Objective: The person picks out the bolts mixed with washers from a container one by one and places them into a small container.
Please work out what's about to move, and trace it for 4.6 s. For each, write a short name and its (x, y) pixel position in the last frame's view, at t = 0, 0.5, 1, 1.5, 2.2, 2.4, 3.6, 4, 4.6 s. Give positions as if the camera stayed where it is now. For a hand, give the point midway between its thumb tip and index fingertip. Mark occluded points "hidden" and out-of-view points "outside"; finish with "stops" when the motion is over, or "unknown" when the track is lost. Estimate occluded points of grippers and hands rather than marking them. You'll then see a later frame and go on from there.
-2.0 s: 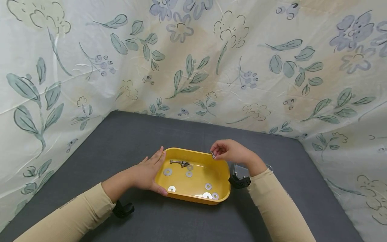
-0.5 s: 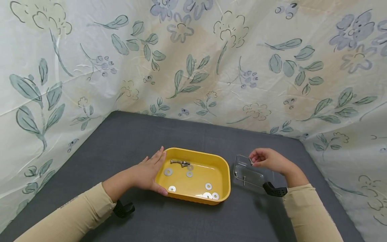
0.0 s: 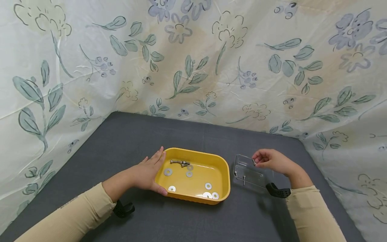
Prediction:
small metal bolt: (254, 162) (239, 177) (239, 177) hidden hidden hidden hidden hidden hidden
right hand: (256, 163) (255, 160) (247, 156) (227, 153) (194, 158) (189, 160) (187, 170) (190, 168) (186, 170)

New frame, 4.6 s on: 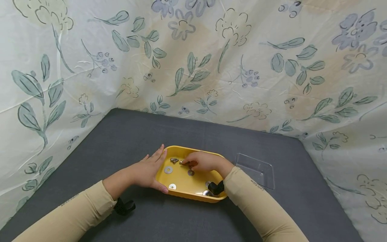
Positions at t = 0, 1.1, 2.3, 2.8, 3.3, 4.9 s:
small metal bolt: (189, 165) (185, 169) (185, 163) (193, 158) (213, 149) (254, 156)
right hand: (187, 168) (185, 172) (187, 166) (195, 160) (214, 151) (256, 158)

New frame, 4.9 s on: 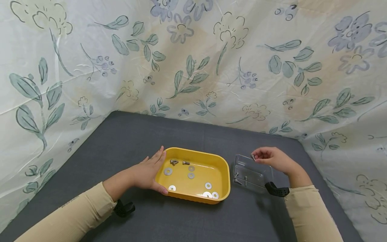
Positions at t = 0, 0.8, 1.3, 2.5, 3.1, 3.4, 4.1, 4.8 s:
small metal bolt: (253, 157) (251, 160) (241, 168) hidden hidden hidden hidden hidden
right hand: (255, 159) (254, 160) (253, 158) (226, 145) (202, 152) (193, 158) (184, 164) (184, 170)

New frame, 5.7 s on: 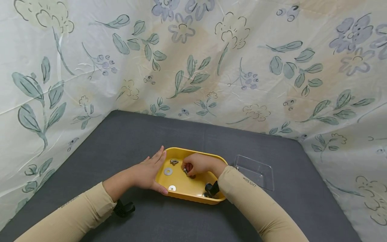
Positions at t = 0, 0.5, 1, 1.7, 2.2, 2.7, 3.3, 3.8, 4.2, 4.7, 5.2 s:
small metal bolt: (186, 171) (185, 171) (184, 167) (198, 155) (216, 150) (236, 152) (249, 156) (244, 168) hidden hidden hidden
right hand: (187, 175) (186, 174) (186, 169) (200, 157) (218, 152) (238, 154) (251, 158) (250, 158) (248, 156) (235, 150) (217, 148)

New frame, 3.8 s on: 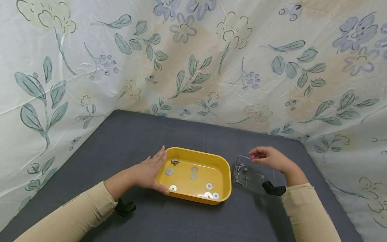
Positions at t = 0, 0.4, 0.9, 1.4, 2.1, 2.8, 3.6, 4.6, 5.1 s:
small metal bolt: (176, 161) (176, 161) (176, 161) (176, 161) (176, 161) (176, 161) (179, 167) (181, 169) (182, 170)
right hand: (252, 159) (249, 156) (237, 150) (218, 148) (193, 154) (178, 165) (181, 170) stops

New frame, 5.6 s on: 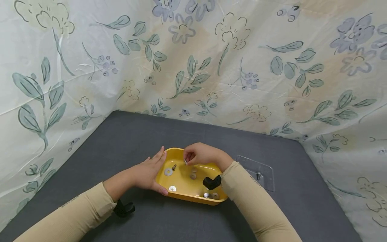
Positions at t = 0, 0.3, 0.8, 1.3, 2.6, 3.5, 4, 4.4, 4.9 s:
small metal bolt: (186, 162) (195, 156) (212, 151) (231, 149) (253, 160) (243, 171) hidden hidden hidden
right hand: (187, 164) (197, 158) (214, 152) (232, 152) (255, 162) (246, 156) (217, 153) (197, 154) (181, 160)

